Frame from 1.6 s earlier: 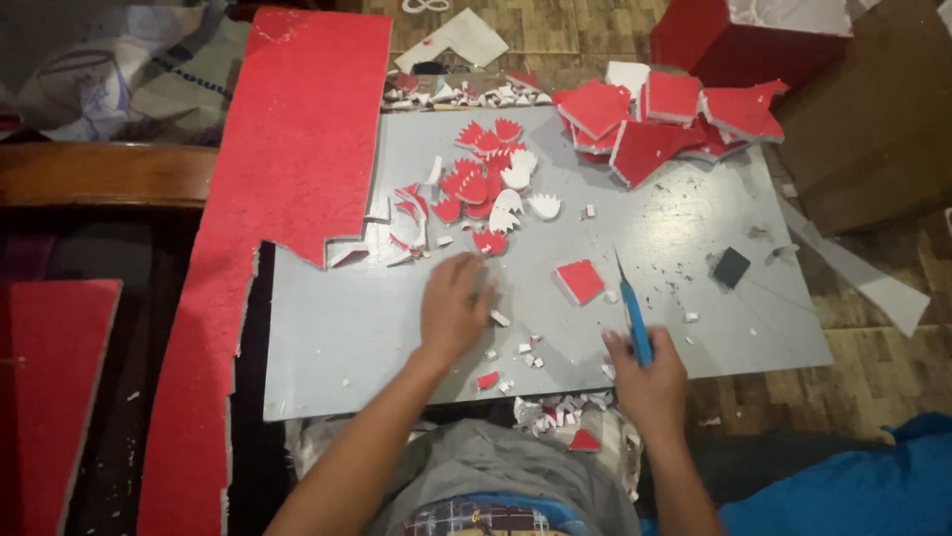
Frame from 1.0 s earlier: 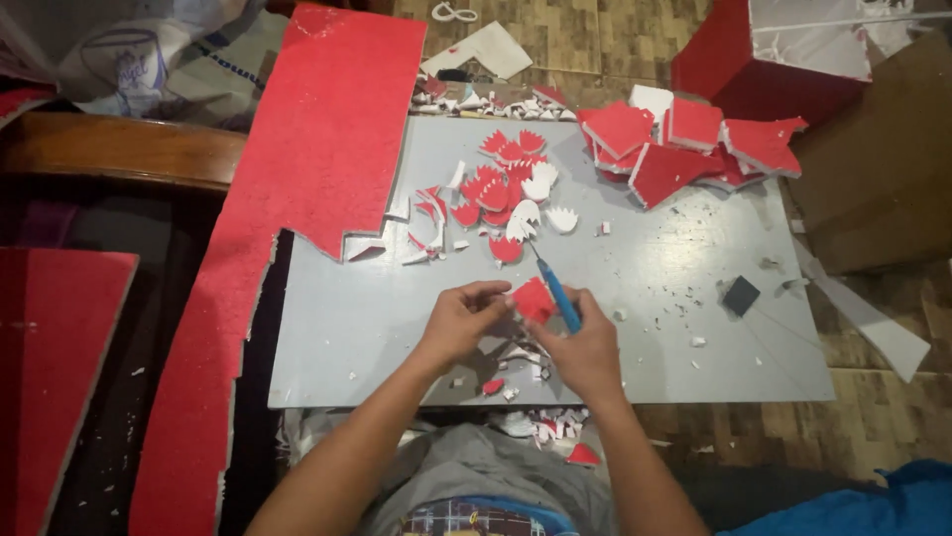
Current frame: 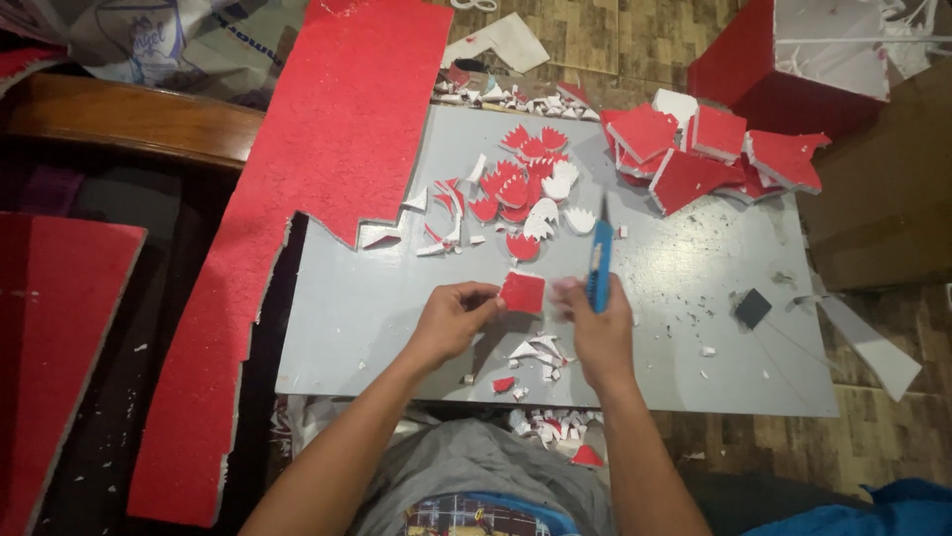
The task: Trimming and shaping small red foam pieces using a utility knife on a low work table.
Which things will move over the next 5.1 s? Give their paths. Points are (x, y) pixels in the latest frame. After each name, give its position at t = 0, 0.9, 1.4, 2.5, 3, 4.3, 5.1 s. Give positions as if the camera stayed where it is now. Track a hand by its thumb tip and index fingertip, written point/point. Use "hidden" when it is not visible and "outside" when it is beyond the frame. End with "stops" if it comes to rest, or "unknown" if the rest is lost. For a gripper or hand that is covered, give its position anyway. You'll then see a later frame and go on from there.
blue utility knife: (599, 262) (524, 325) (523, 318) (521, 314) (521, 315) (521, 325) (519, 325)
small red foam piece: (522, 292) (512, 279) (515, 283) (500, 279) (504, 284) stops
right hand: (565, 284)/(574, 283) (530, 361)/(534, 313) (530, 354)/(534, 311) (525, 331)/(525, 299) (525, 333)/(525, 301) (525, 346)/(524, 312) (522, 346)/(523, 312)

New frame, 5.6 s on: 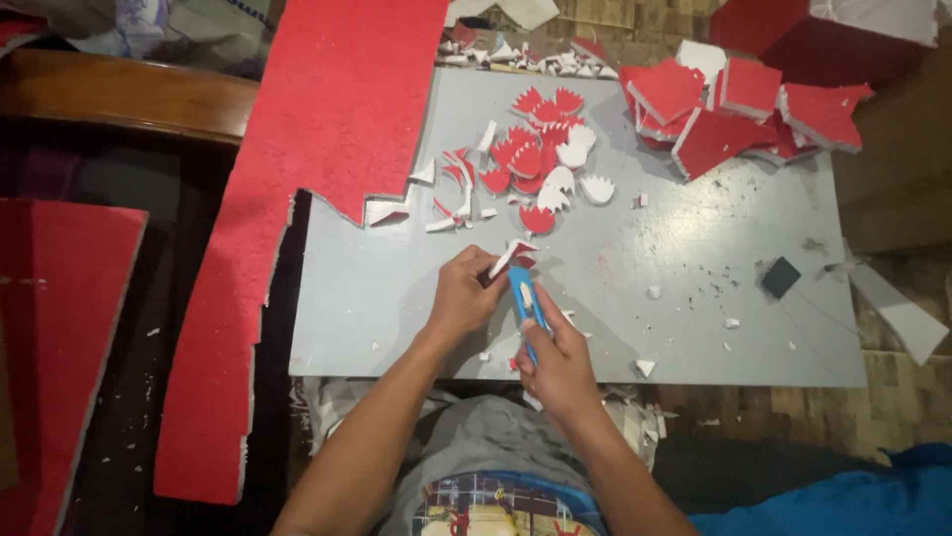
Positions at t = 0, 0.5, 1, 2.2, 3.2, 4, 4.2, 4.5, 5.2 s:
blue utility knife: (527, 301) (584, 308) (577, 303) (560, 296) (562, 294) (561, 299) (560, 300) (554, 297) (569, 293)
small red foam piece: (510, 259) (518, 251) (536, 250) (535, 250) (535, 249) (536, 250) (536, 251) (536, 254) (530, 249)
left hand: (511, 278)/(508, 271) (509, 263)/(511, 248) (524, 261)/(518, 251) (528, 264)/(527, 250) (529, 263)/(527, 252) (527, 263)/(525, 251) (526, 264)/(525, 251) (526, 267)/(527, 253) (521, 262)/(520, 250)
right hand: (528, 325)/(534, 289) (579, 339)/(585, 299) (577, 329)/(581, 290) (567, 327)/(564, 287) (565, 332)/(570, 280) (564, 335)/(567, 283) (564, 335)/(566, 284) (563, 331)/(564, 283) (576, 323)/(574, 282)

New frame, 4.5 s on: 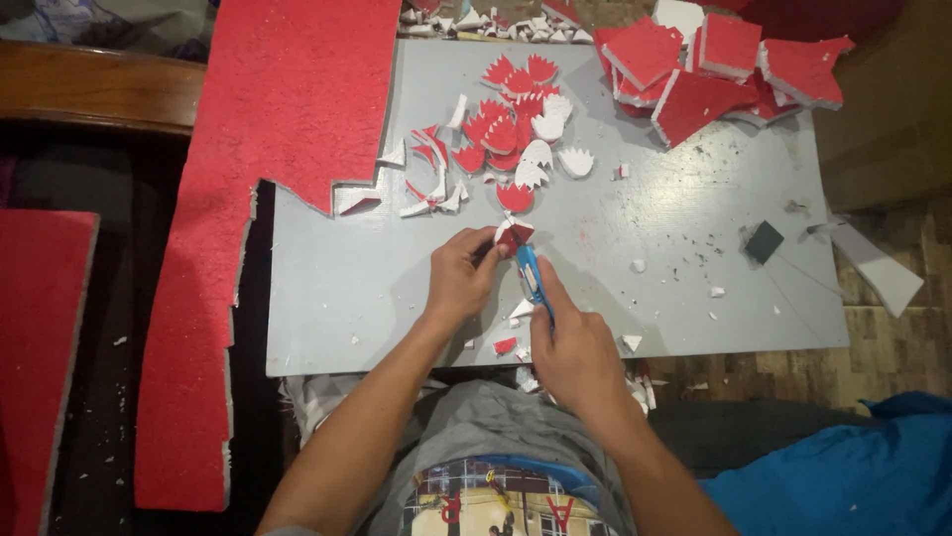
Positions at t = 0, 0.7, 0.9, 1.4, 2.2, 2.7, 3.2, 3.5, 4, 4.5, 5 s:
blue utility knife: (533, 278) (548, 273) (538, 274) (534, 268) (530, 267) (530, 266) (545, 275) (542, 272) (538, 269) (585, 249) (535, 270)
right hand: (542, 313)/(542, 263) (556, 304)/(553, 262) (546, 304)/(542, 263) (540, 294)/(536, 256) (541, 307)/(538, 257) (542, 299)/(540, 257) (556, 316)/(553, 266) (550, 301)/(547, 262) (545, 292)/(541, 258) (582, 285)/(598, 234) (545, 307)/(543, 259)

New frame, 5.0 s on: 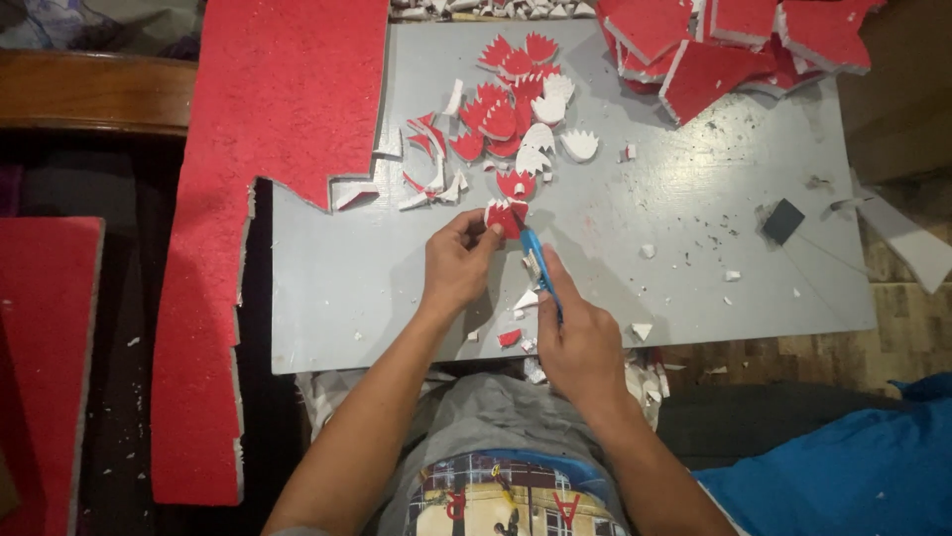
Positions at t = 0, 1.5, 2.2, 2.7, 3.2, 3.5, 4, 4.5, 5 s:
blue utility knife: (537, 261) (563, 265) (557, 251) (549, 259) (542, 248) (562, 267) (551, 258) (560, 267) (553, 263)
right hand: (548, 299)/(544, 249) (573, 298)/(570, 255) (569, 276)/(566, 240) (561, 298)/(552, 249) (555, 281)/(546, 239) (573, 302)/(568, 261) (557, 283)/(553, 248) (567, 292)/(563, 256) (558, 289)/(556, 254)

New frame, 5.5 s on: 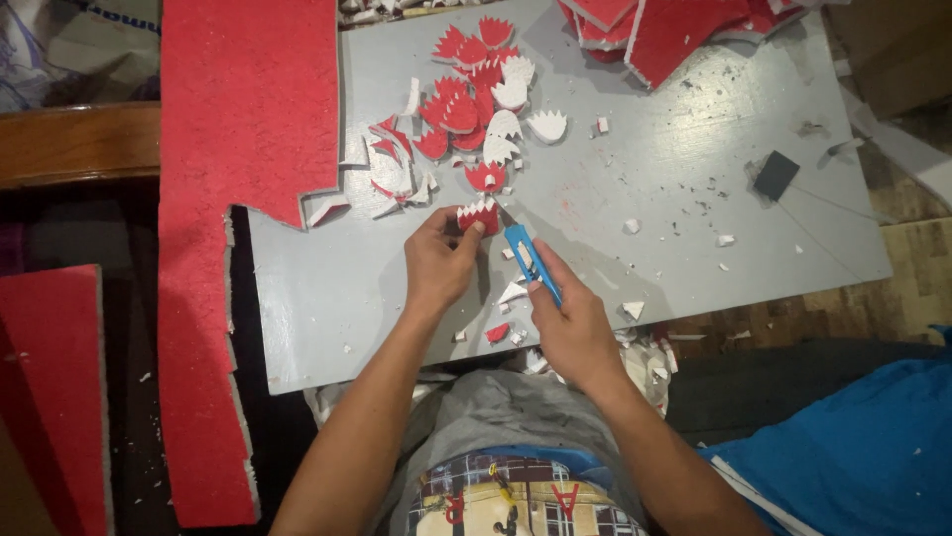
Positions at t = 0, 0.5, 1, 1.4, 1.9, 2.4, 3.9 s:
blue utility knife: (527, 259) (512, 247) (510, 253) (505, 254) (503, 263) (497, 265) (633, 240)
small red foam piece: (478, 217) (479, 216) (479, 217) (475, 221) (474, 225) (465, 231) (456, 223)
left hand: (478, 231)/(472, 216) (479, 231)/(474, 216) (480, 235)/(472, 220) (474, 226)/(465, 218) (473, 228)/(463, 220) (470, 238)/(456, 230) (406, 224)/(399, 195)
right hand: (538, 288)/(537, 249) (520, 280)/(519, 235) (522, 292)/(519, 245) (520, 299)/(515, 253) (519, 309)/(515, 259) (511, 308)/(506, 259) (664, 260)/(674, 238)

